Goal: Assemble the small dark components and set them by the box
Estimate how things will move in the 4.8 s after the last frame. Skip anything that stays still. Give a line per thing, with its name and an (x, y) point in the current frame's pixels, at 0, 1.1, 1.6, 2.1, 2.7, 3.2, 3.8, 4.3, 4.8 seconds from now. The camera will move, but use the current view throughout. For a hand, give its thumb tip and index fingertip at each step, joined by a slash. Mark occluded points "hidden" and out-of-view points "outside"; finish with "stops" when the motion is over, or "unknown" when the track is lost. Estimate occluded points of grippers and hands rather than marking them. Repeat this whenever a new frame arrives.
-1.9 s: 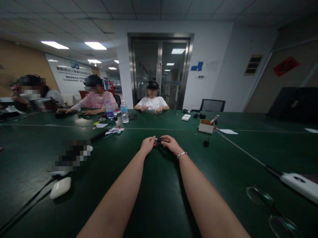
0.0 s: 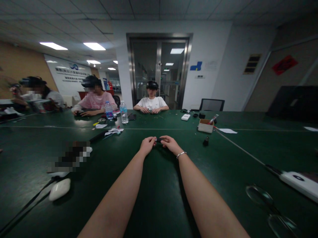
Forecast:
small black component: (158, 141) (158, 141) (158, 141) (157, 141) (158, 142) (158, 142) (160, 142) (151, 140) (103, 142)
left hand: (156, 137)/(157, 140) (156, 138)/(157, 138) (158, 140)/(157, 139) (158, 139)/(157, 138) (160, 141)/(159, 140) (158, 138)/(156, 140) (161, 140)/(161, 139) (152, 137)/(153, 137) (103, 140)/(104, 138)
right hand: (160, 142)/(160, 138) (160, 144)/(159, 140) (161, 142)/(161, 139) (158, 144)/(158, 142) (157, 145)/(158, 144) (156, 146)/(160, 144) (159, 147)/(159, 143) (202, 129)/(204, 126) (199, 138)/(208, 133)

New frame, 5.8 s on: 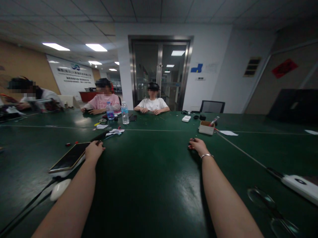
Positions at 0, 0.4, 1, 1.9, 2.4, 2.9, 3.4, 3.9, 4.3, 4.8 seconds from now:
small black component: (191, 143) (164, 143) (163, 145) (161, 145) stops
left hand: (102, 143)/(101, 142) (105, 138)/(96, 133) (161, 143)/(163, 140) (158, 145)/(159, 142) (159, 144)/(158, 141) (158, 141)/(158, 141) (157, 141)/(158, 142) (156, 139)/(158, 140) stops
right hand: (189, 142)/(190, 140) (163, 147)/(161, 143) (159, 147)/(159, 144) (162, 142)/(162, 143) (162, 140)/(162, 144) (162, 141)/(161, 143) stops

